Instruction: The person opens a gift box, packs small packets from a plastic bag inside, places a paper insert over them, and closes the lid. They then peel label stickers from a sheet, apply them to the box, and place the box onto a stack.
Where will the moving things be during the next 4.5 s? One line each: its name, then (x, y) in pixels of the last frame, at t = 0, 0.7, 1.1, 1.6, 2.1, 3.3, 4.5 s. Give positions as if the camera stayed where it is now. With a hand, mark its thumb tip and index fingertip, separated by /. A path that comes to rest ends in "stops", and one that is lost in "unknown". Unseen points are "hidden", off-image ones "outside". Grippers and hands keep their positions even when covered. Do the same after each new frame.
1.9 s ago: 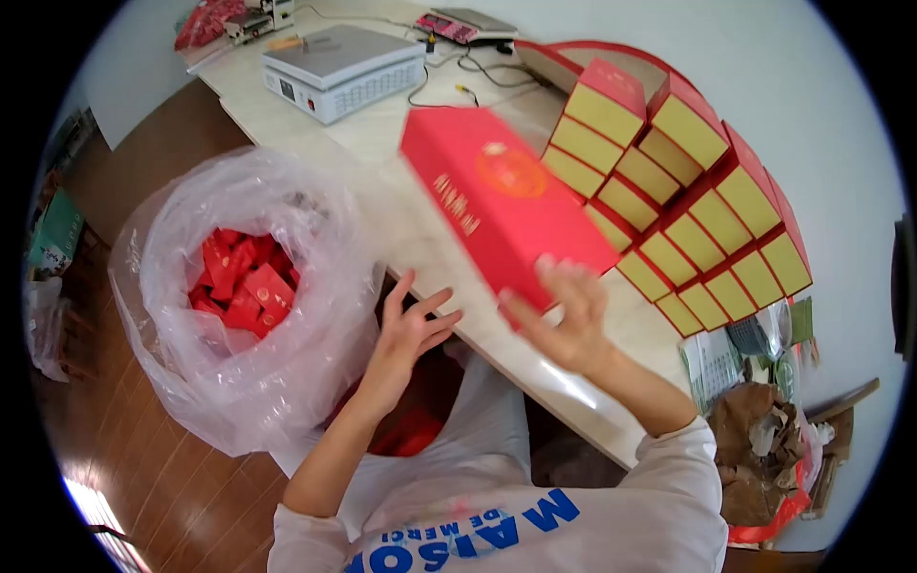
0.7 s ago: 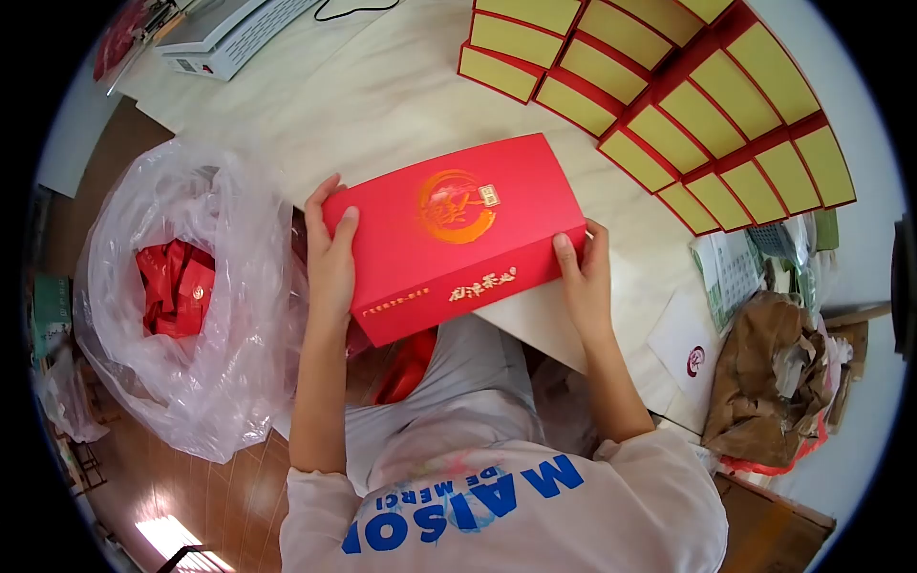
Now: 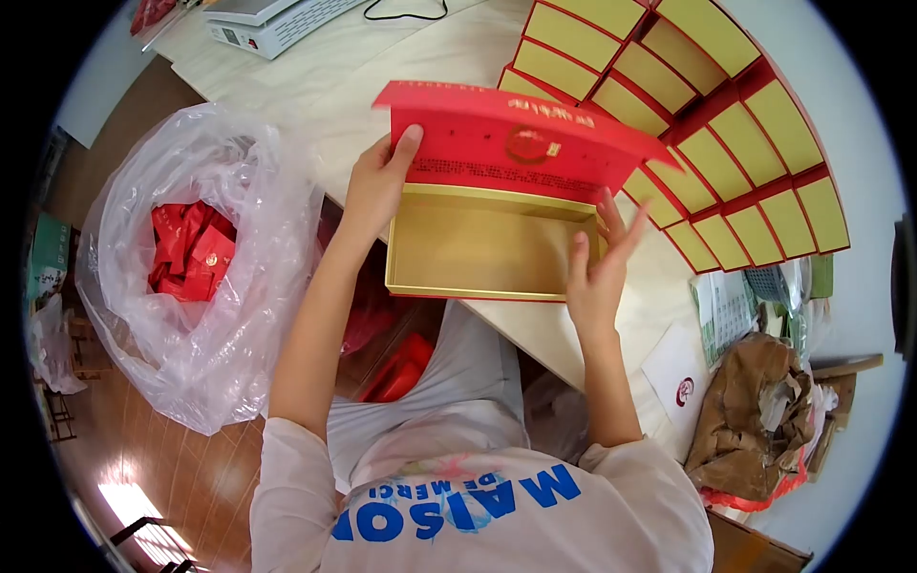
red gift box with gold interior: (502, 208) (489, 175) (502, 176) stops
bunch of red packets: hidden hidden hidden hidden (174, 356) (214, 361) (209, 372)
left hand: (415, 130)/(419, 140) (329, 384)/(325, 374) (285, 445)/(280, 450) (331, 501)/(330, 503) (157, 359)/(168, 323) (224, 353)/(207, 340) (197, 367)/(210, 340)
right hand: (590, 231)/(640, 197) (534, 202)/(539, 176) (184, 286)/(174, 274) (243, 338)/(244, 333) (203, 347)/(210, 337) (232, 286)/(238, 243) (191, 277)/(196, 253)

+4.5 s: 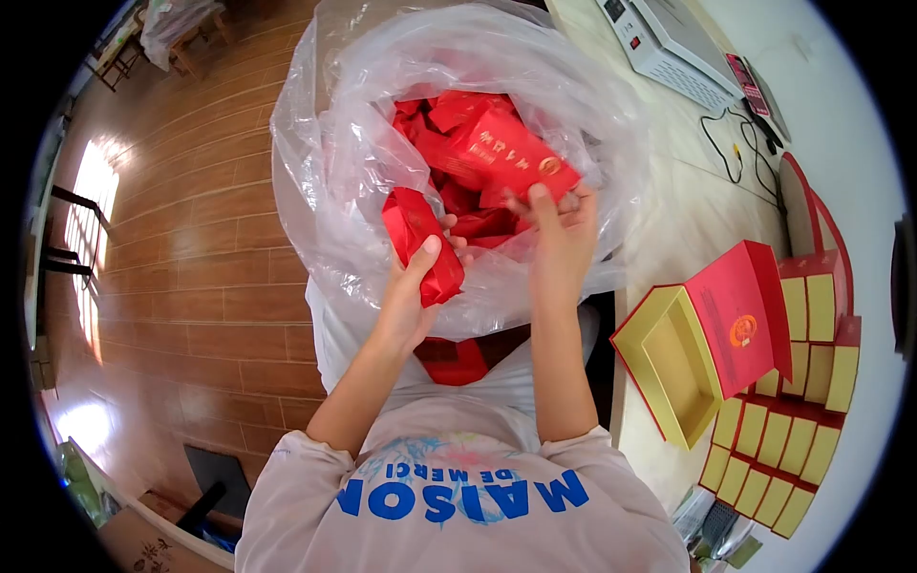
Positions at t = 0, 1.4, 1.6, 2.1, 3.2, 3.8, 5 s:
bunch of red packets: (423, 246) (505, 241) (573, 278) (712, 329) (679, 351) (665, 349) (667, 346)
left hand: (430, 235)/(446, 219) (531, 251)/(487, 190) (605, 292)/(568, 212) (730, 350)/(732, 278) (713, 320)/(697, 309) (693, 322)/(706, 299) (391, 256)/(402, 238)
right hand: (543, 181)/(554, 166) (544, 231)/(550, 204) (621, 288)/(641, 269) (713, 373)/(718, 361) (710, 336)/(704, 321) (679, 337)/(698, 328) (522, 187)/(515, 179)

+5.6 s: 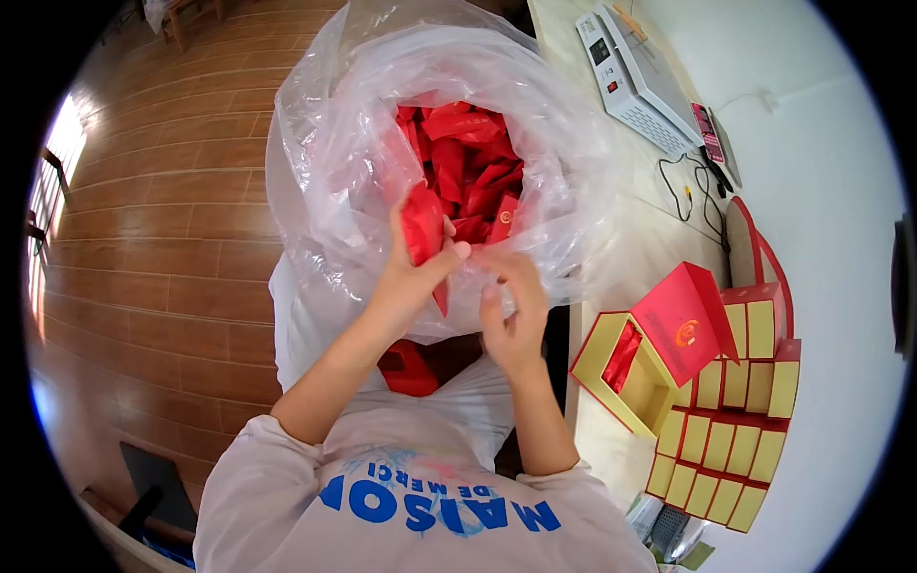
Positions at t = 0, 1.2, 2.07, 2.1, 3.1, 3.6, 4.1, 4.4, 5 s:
bunch of red packets: (424, 233) (400, 249) (404, 245) (404, 245) (390, 222) (658, 349) (647, 381) (642, 383) (620, 389)
left hand: (460, 249)/(440, 202) (418, 229)/(417, 215) (418, 223)/(419, 217) (415, 220)/(419, 217) (411, 218)/(389, 192) (669, 373)/(680, 297) (667, 383)/(668, 343) (673, 365)/(666, 351) (647, 363)/(659, 349)
right hand: (473, 290)/(477, 257) (510, 164)/(509, 157) (473, 185)/(481, 177) (484, 181)/(491, 175) (467, 148)/(475, 142) (687, 349)/(694, 321) (670, 375)/(670, 358) (665, 374)/(664, 358) (644, 373)/(649, 369)

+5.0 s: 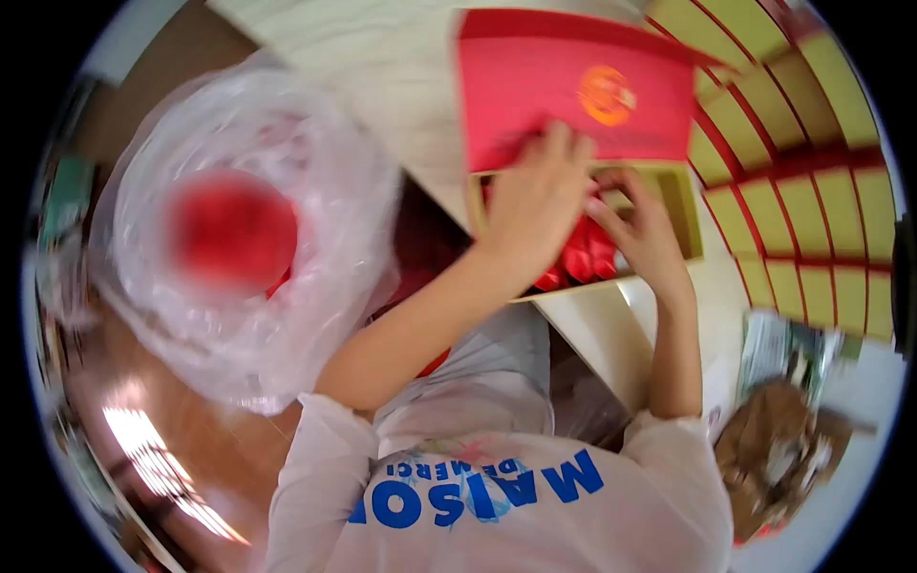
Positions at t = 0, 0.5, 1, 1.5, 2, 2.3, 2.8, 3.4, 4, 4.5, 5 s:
bunch of red packets: (576, 246) (566, 219) stops
bunch of red packets: hidden hidden hidden (176, 352) (220, 351) (202, 369) (216, 378) (204, 386) (208, 364) (206, 377) (203, 343)
left hand: (584, 185)/(580, 154) (338, 335)/(337, 332) (246, 387)/(237, 380) (208, 343)/(204, 318) (311, 343)/(219, 302) (231, 335)/(208, 311) (241, 383)/(191, 345) (203, 363)/(225, 338) (217, 341)/(235, 313) (218, 348)/(224, 328) (210, 320)/(218, 293)
right hand: (589, 203)/(602, 185) (528, 206)/(523, 197) (216, 267)/(222, 234) (236, 338)/(229, 325) (244, 318)/(243, 269) (264, 266)/(271, 225) (268, 337)/(271, 332) (255, 267)/(244, 270) (247, 362)/(228, 351) (248, 260)/(229, 233) (263, 271)/(262, 269)

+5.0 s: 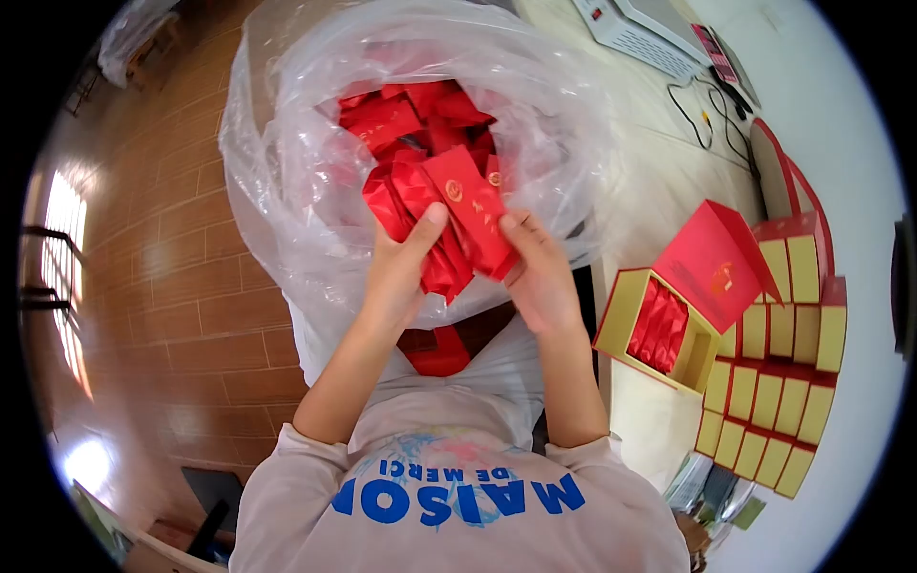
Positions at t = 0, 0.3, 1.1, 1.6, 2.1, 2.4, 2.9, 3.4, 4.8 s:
bunch of red packets: (433, 222) (582, 278) (747, 361) (703, 363) (691, 357) (688, 352) (674, 340) (685, 342) (685, 342)
left hand: (430, 204)/(417, 183) (616, 293)/(573, 197) (754, 374)/(762, 317) (719, 346)/(707, 315) (699, 339)/(709, 314) (706, 323)/(713, 297) (660, 332)/(665, 284) (552, 301)/(566, 288) (426, 245)/(458, 249)
right hand: (510, 216)/(497, 210) (602, 285)/(614, 253) (763, 363)/(764, 337) (727, 340)/(713, 325) (704, 338)/(713, 330) (710, 338)/(706, 339) (678, 319)/(691, 321) (600, 265)/(617, 238) (488, 246)/(490, 203)

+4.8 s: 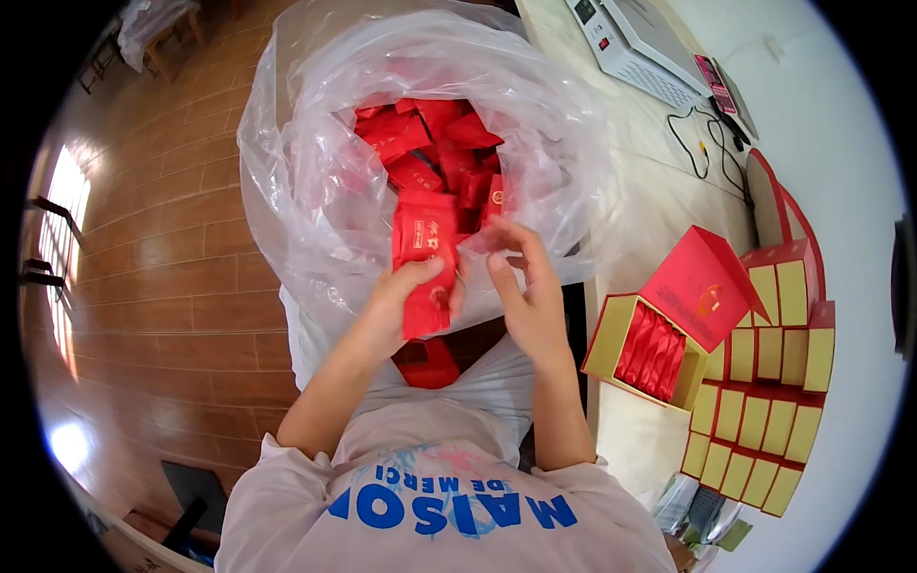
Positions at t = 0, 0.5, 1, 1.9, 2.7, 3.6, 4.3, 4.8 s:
single red packet: (426, 264) (470, 299) (448, 292) (466, 305) (457, 256) (420, 264) (406, 256) (450, 272)
left hand: (433, 253)/(461, 260) (456, 280)/(476, 292) (450, 272)/(461, 258) (487, 342)/(490, 256) (390, 203)/(433, 216) (332, 212)/(373, 243) (324, 190)/(357, 228) (339, 221)/(376, 240)
right hand: (491, 258)/(495, 218) (468, 318)/(498, 218) (491, 304)/(498, 244) (514, 293)/(513, 259) (472, 302)/(487, 262) (431, 284)/(459, 290) (467, 286)/(470, 263) (483, 272)/(477, 233)

